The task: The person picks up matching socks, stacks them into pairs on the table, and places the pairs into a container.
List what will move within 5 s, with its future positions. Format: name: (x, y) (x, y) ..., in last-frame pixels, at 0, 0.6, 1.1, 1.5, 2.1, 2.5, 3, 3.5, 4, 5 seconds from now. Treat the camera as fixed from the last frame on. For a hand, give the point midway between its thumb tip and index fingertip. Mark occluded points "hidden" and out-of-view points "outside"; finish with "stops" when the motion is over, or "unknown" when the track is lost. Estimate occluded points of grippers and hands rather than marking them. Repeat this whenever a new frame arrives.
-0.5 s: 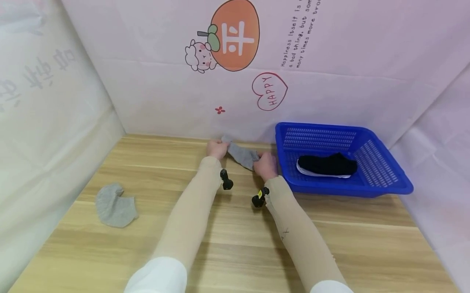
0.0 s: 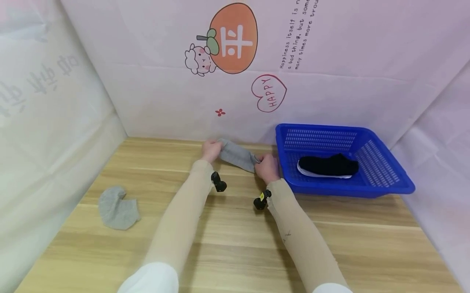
gray ankle sock: (237, 156) (234, 157) (235, 156) (233, 157) (231, 161) (231, 162) (231, 169) (229, 175) (227, 183) (229, 191)
left hand: (224, 147) (217, 146) (217, 141) (221, 139) (216, 143) (215, 144) (213, 152) (208, 161) (202, 166) (208, 182)
right hand: (262, 165) (264, 165) (259, 155) (252, 149) (257, 156) (260, 159) (257, 163) (257, 170) (258, 177) (259, 190)

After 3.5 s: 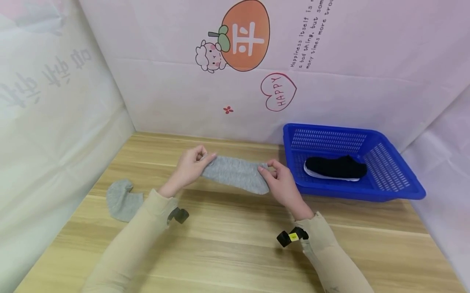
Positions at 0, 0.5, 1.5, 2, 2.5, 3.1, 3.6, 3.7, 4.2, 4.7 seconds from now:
gray ankle sock: (236, 173) (234, 181) (236, 189) stops
left hand: (215, 159) (210, 164) (215, 179) (214, 184) (214, 185) (215, 185) (212, 185) (212, 185) (190, 163) (158, 155)
right hand: (265, 169) (265, 176) (266, 190) (263, 188) (261, 186) (261, 189) (261, 190) (261, 190) (262, 187) (263, 186)

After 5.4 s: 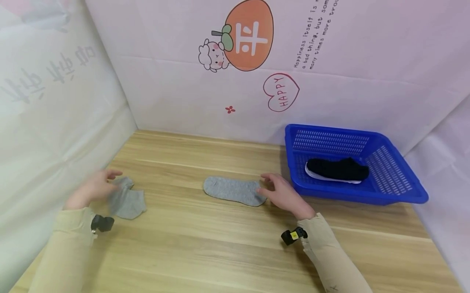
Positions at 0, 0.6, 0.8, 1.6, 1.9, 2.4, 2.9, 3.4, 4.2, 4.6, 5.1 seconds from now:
gray ankle sock: (126, 200) (127, 200) (127, 199) (130, 195) (133, 193) (135, 191) (148, 184) (154, 182) (165, 178) (170, 177) (184, 178)
left hand: (126, 179) (120, 187) (121, 190) (138, 179) (141, 177) (142, 170) (151, 160) (159, 160) (171, 153) (177, 153) (189, 154)
right hand: (264, 182) (264, 181) (264, 181) (263, 180) (262, 180) (261, 180) (257, 180) (254, 180) (256, 177) (251, 178) (244, 180)

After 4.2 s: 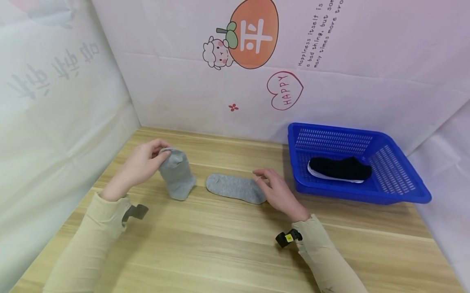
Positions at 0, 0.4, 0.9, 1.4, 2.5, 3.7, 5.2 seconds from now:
gray ankle sock: (177, 174) (183, 172) (197, 173) (211, 176) (228, 169) (236, 172) (236, 184)
left hand: (175, 150) (181, 151) (194, 151) (207, 155) (208, 151) (211, 154) (211, 175)
right hand: (259, 175) (254, 176) (247, 178) (240, 180) (259, 171) (269, 170) (263, 177)

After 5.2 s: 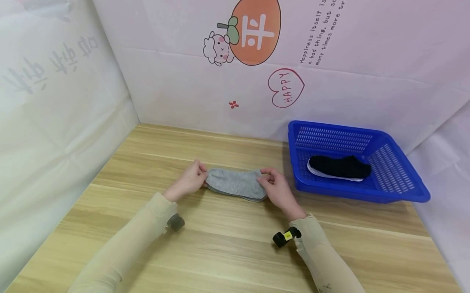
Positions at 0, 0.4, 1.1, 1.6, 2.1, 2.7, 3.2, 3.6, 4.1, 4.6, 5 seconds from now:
gray ankle sock: (234, 195) (234, 195) (236, 188) (236, 188) (236, 189) (236, 188) (236, 188) (237, 181) (241, 165) (249, 164) (261, 161)
gray ankle sock: (236, 182) (236, 184) (236, 186) (237, 186) (237, 186) (237, 187) (238, 186) (238, 179) (243, 164) (250, 163) (261, 159)
left hand: (211, 173) (211, 175) (211, 175) (213, 175) (217, 182) (219, 185) (217, 184) (220, 174) (226, 159) (231, 155) (239, 154)
right hand: (263, 175) (263, 177) (264, 179) (266, 181) (264, 181) (263, 186) (263, 182) (261, 177) (266, 168) (276, 162) (289, 157)

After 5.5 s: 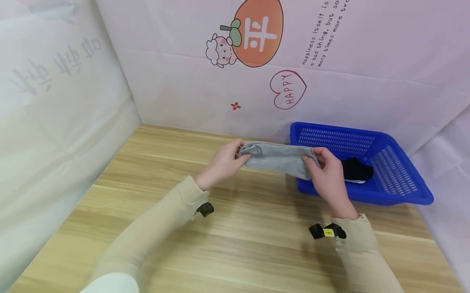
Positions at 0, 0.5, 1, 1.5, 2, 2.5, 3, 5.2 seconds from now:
gray ankle sock: (278, 158) (301, 148) (324, 131) (339, 115) (352, 119) (353, 135) (352, 153) (349, 169)
gray ankle sock: (278, 158) (301, 148) (324, 130) (339, 114) (352, 118) (353, 133) (352, 151) (349, 166)
left hand: (255, 153) (271, 144) (296, 126) (312, 111) (320, 116) (321, 129) (330, 157) unknown
right hand: (309, 154) (331, 142) (354, 124) (374, 106) (382, 113) (382, 129) (373, 144) unknown

